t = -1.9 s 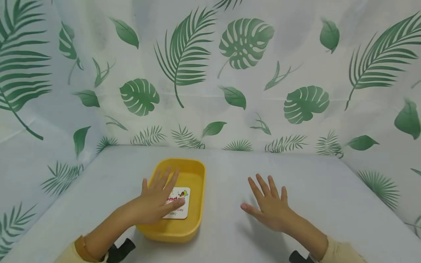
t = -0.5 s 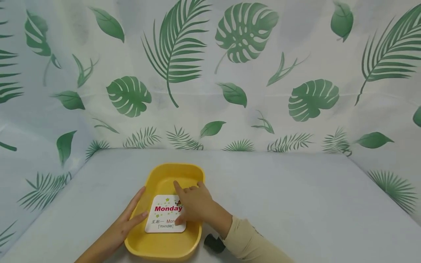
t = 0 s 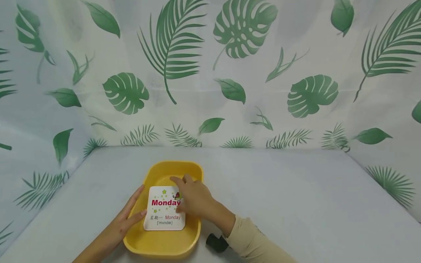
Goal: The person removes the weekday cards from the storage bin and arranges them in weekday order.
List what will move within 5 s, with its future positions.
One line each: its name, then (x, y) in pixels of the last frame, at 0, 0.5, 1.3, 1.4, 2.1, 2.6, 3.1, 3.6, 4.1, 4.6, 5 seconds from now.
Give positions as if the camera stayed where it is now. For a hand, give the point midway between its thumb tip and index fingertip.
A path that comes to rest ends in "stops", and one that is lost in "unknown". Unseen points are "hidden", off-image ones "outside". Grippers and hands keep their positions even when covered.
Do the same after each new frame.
Monday flashcard: (165, 207) (170, 191) (217, 169) (220, 169) (228, 183) (231, 185) (229, 188) stops
right hand: (180, 194) (185, 181) (230, 156) (233, 157) (238, 167) (242, 172) (241, 177) (240, 179) stops

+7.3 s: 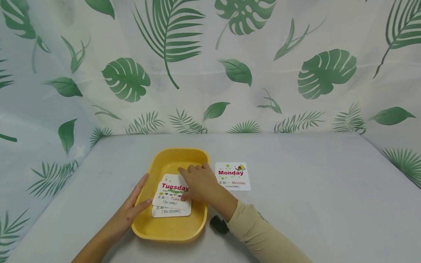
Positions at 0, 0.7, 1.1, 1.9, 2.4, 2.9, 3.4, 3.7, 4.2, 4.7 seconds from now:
Tuesday flashcard: (173, 190) (173, 190) (172, 187) (174, 181) (201, 164) (259, 163) (268, 171) stops
right hand: (187, 183) (190, 186) (188, 176) (187, 168) (219, 148) (273, 150) (280, 156) (280, 158) (280, 161) (279, 163)

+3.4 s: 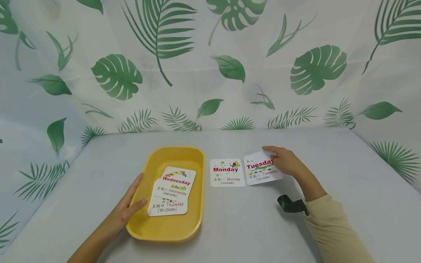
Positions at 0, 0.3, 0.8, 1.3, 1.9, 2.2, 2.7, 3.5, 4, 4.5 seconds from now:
right hand: (274, 152) (274, 154) (273, 157) (273, 159) (272, 160) (271, 162) (272, 162) (273, 162) (248, 161) (187, 168)

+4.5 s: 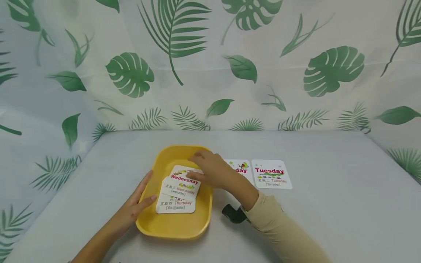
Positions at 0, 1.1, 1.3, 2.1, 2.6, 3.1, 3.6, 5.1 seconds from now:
Wednesday flashcard: (183, 182) (180, 179) (180, 175) (184, 169) (230, 164) (292, 166) (310, 172) (309, 177)
right hand: (195, 167) (192, 167) (193, 165) (199, 155) (249, 148) (313, 151) (328, 157) (323, 168)

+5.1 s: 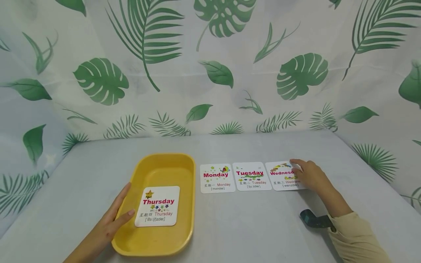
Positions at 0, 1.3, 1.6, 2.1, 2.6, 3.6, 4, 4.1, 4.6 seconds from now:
Thursday flashcard: (158, 206) (158, 206) (158, 206) (158, 206) (158, 206) (154, 206) (154, 195) (154, 194) (165, 184)
right hand: (298, 166) (299, 169) (299, 168) (285, 162) (211, 163) (170, 193) (171, 178) (171, 177) (181, 168)

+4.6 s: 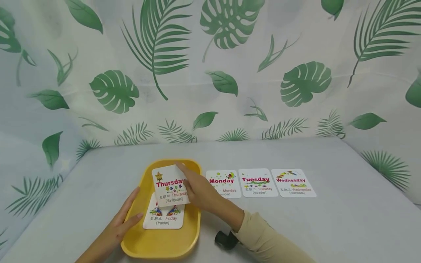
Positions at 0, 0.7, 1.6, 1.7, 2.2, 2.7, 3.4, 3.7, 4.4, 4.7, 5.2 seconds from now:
Thursday flashcard: (172, 186) (205, 187) (228, 212) (229, 214) (225, 220) (227, 223) stops
right hand: (187, 172) (223, 172) (244, 195) (243, 197) (241, 207) (244, 212) stops

